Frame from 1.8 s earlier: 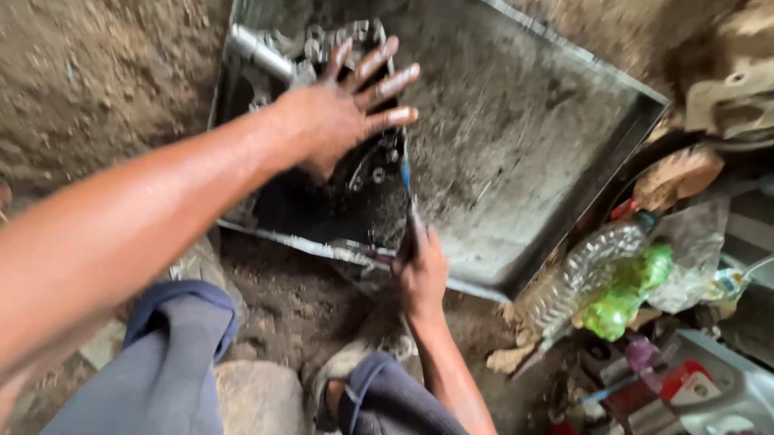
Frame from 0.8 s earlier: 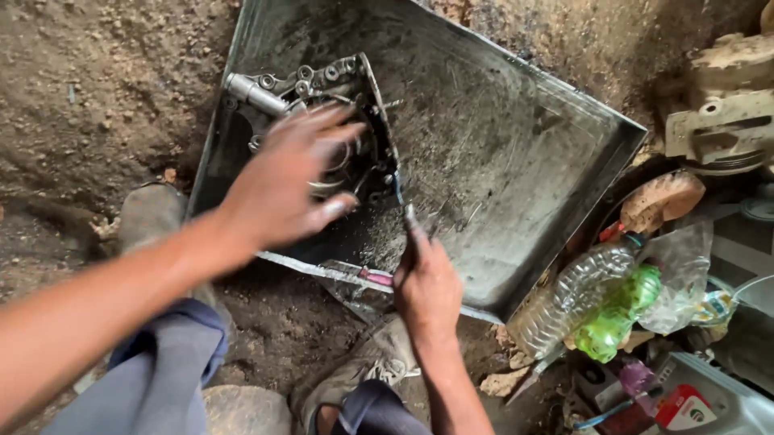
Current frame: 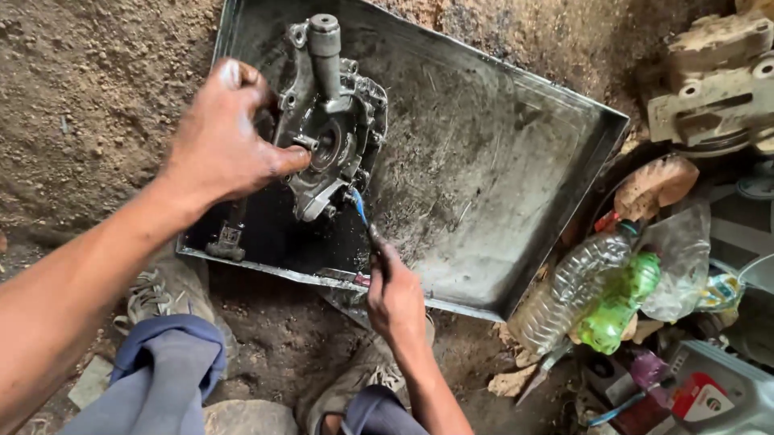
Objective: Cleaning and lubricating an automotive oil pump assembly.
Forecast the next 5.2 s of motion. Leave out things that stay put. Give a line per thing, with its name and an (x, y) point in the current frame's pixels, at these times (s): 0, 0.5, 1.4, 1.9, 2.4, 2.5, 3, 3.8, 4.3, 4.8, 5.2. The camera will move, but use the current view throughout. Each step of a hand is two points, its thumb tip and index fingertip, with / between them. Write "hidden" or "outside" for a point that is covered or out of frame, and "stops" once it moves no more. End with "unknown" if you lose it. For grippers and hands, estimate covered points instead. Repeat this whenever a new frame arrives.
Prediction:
metal oil pump housing: (329, 127) (352, 133) (379, 115) (383, 113) (387, 102) (383, 115) (374, 105) (374, 111) (339, 113) (326, 110) (324, 124)
blue toothbrush: (366, 225) (379, 240) (390, 187) (407, 193) (399, 185) (402, 178) (394, 209) (397, 177) (379, 203) (353, 233) (369, 227)
left hand: (311, 159)/(270, 120) (345, 149)/(332, 81) (366, 151)/(383, 83) (361, 150)/(380, 82) (362, 151)/(374, 80) (362, 152)/(374, 81) (354, 144)/(359, 76) (357, 152)/(360, 81) (326, 121)/(316, 65) (314, 114)/(295, 64) (316, 133)/(270, 75)
right hand: (379, 261)/(379, 238) (403, 267)/(401, 249) (400, 216)/(396, 198) (402, 216)/(400, 217) (402, 197)/(400, 201) (400, 199)/(396, 202) (391, 231)/(391, 226) (401, 198)/(401, 201) (377, 226)/(379, 236) (355, 247)/(354, 248) (366, 249)/(364, 257)

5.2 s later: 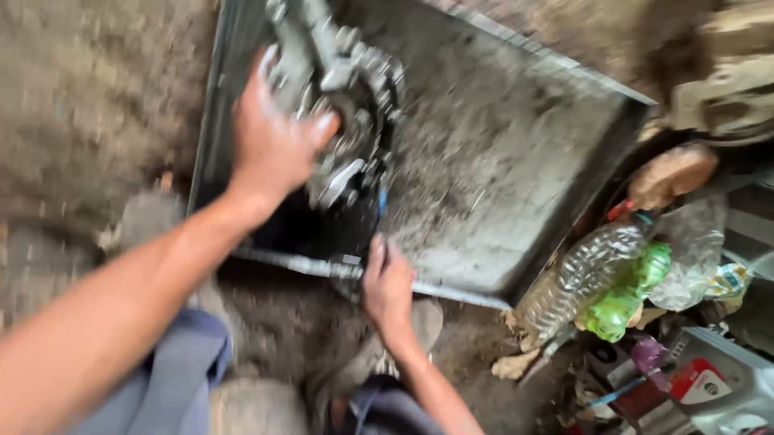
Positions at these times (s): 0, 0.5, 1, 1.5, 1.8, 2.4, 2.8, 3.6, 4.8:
metal oil pump housing: (339, 109) (336, 123) (332, 122) (315, 112) (318, 107) (314, 105) (318, 100) (306, 96) (295, 93)
blue toothbrush: (381, 217) (390, 223) (423, 196) (376, 203) (376, 208) (372, 187) (374, 192) (374, 203) (378, 214)
left hand: (330, 118)/(280, 52) (329, 126)/(269, 68) (322, 134)/(262, 82) (304, 119)/(257, 111) (310, 131)/(302, 128) (306, 116)/(231, 95) (308, 114)/(247, 86) (266, 95)/(297, 87) (263, 73)/(277, 76)
right hand: (379, 241)/(376, 248) (386, 240)/(383, 249) (415, 220)/(412, 230) (374, 247)/(375, 216) (364, 255)/(369, 214) (365, 238)/(365, 206) (365, 244)/(369, 205) (395, 250)/(381, 219) (385, 259)/(380, 232)

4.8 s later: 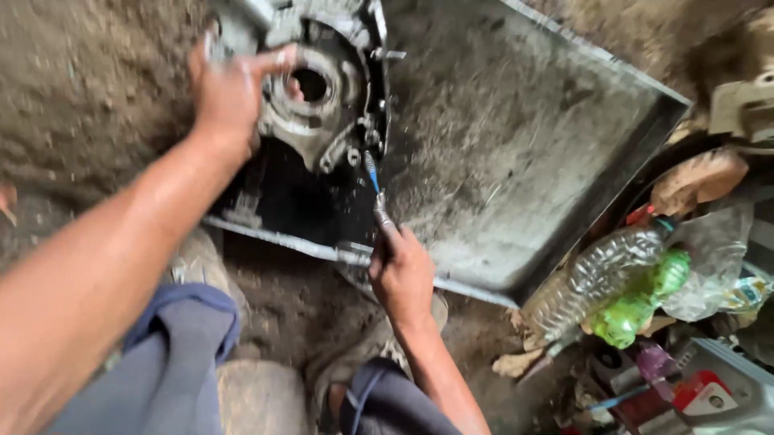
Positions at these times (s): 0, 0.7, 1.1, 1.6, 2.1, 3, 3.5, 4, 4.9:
metal oil pump housing: (305, 75) (315, 84) (321, 89) (316, 91) (331, 92) (434, 92) (438, 80) (409, 97) (376, 87)
blue toothbrush: (380, 199) (400, 186) (401, 169) (385, 210) (414, 213) (398, 172) (408, 159) (413, 157) (416, 127)
left hand: (274, 52)/(288, 58) (303, 67)/(282, 53) (277, 82)/(268, 54) (295, 80)/(276, 59) (319, 77)/(262, 35) (399, 91)/(439, 41) (405, 93)/(436, 36) (386, 80)/(416, 18) (362, 79)/(360, 3)
right hand: (384, 244)/(381, 217) (398, 227)/(398, 211) (392, 224)/(401, 182) (380, 238)/(379, 222) (402, 250)/(400, 240) (407, 214)/(397, 180) (390, 195)/(392, 166) (395, 182)/(403, 152) (396, 166)/(406, 134)

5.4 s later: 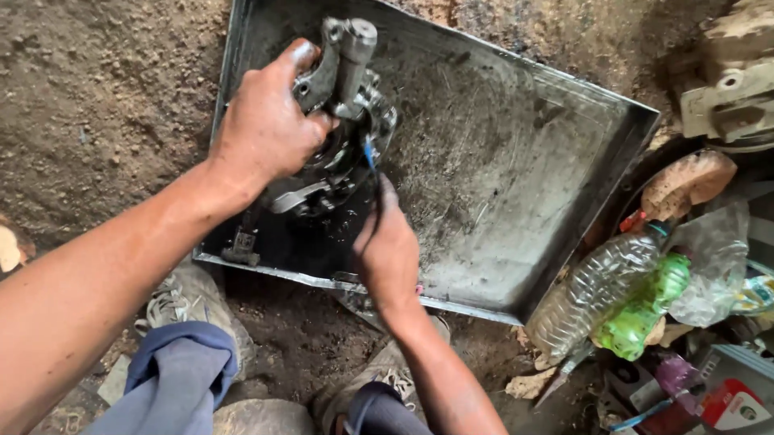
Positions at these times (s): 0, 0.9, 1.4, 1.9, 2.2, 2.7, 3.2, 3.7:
metal oil pump housing: (336, 127) (337, 121) (334, 116) (341, 116) (333, 124) (340, 132) (337, 123) (351, 142)
blue toothbrush: (375, 173) (349, 228) (358, 174) (355, 170) (382, 172) (406, 149) (388, 169) (365, 179)
left hand: (328, 115)/(317, 55) (322, 112)/(317, 54) (316, 114)/(319, 66) (319, 118)/(321, 68) (315, 116)/(316, 67) (317, 119)/(327, 75) (317, 117)/(324, 65) (330, 136)/(333, 81)
right hand: (366, 225)/(367, 200) (378, 223)/(383, 214) (377, 174)/(389, 187) (381, 190)/(384, 186) (408, 178)/(415, 180) (428, 159)/(433, 162) (420, 157)/(429, 158) (382, 213)/(380, 180)

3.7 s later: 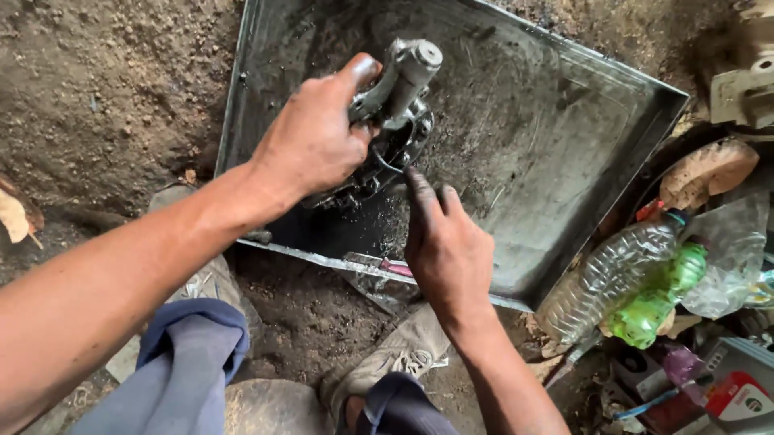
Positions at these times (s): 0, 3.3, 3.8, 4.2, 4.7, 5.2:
blue toothbrush: (402, 170) (462, 220) stops
green plastic bottle: (658, 296) outside (646, 264) (588, 328) (585, 331) (571, 362)
red bottle cap: hidden outside outside (720, 274) (721, 268) (712, 340)
left hand: (365, 124)/(372, 66) outside (698, 268)/(703, 281) (617, 367)/(663, 330) (665, 330)/(666, 310) (682, 419)/(654, 379)

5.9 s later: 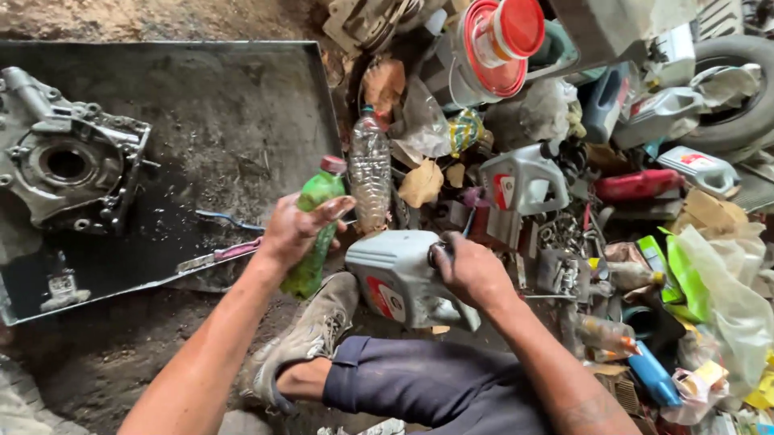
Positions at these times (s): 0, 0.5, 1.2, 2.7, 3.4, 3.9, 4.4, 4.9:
green plastic bottle: (313, 232) (342, 229) (335, 212) (244, 198) (232, 217) (245, 210) (253, 207) (284, 213)
grey oil jug with red label: (405, 280) (406, 278) (401, 260) (323, 268) stops
black jug cap: (440, 254) (491, 284) hidden hidden hidden hidden hidden hidden
red bottle cap: (333, 164) (347, 157) (334, 144) (261, 158) (302, 195) (303, 194) (299, 188) (344, 201)
left hand: (337, 203)/(344, 204) (350, 213)/(356, 203) (349, 218)/(347, 181) (273, 216)/(244, 165) (270, 228)/(267, 177) (288, 232)/(281, 176) (290, 226)/(287, 171) (314, 241)/(320, 184)
right hand: (432, 260)/(449, 231) (490, 293)/(489, 287) (448, 271)/(456, 264) (343, 224)/(331, 199) (292, 177)/(312, 184) (291, 187)/(296, 183) (306, 197)/(301, 176) (354, 215)/(343, 196)

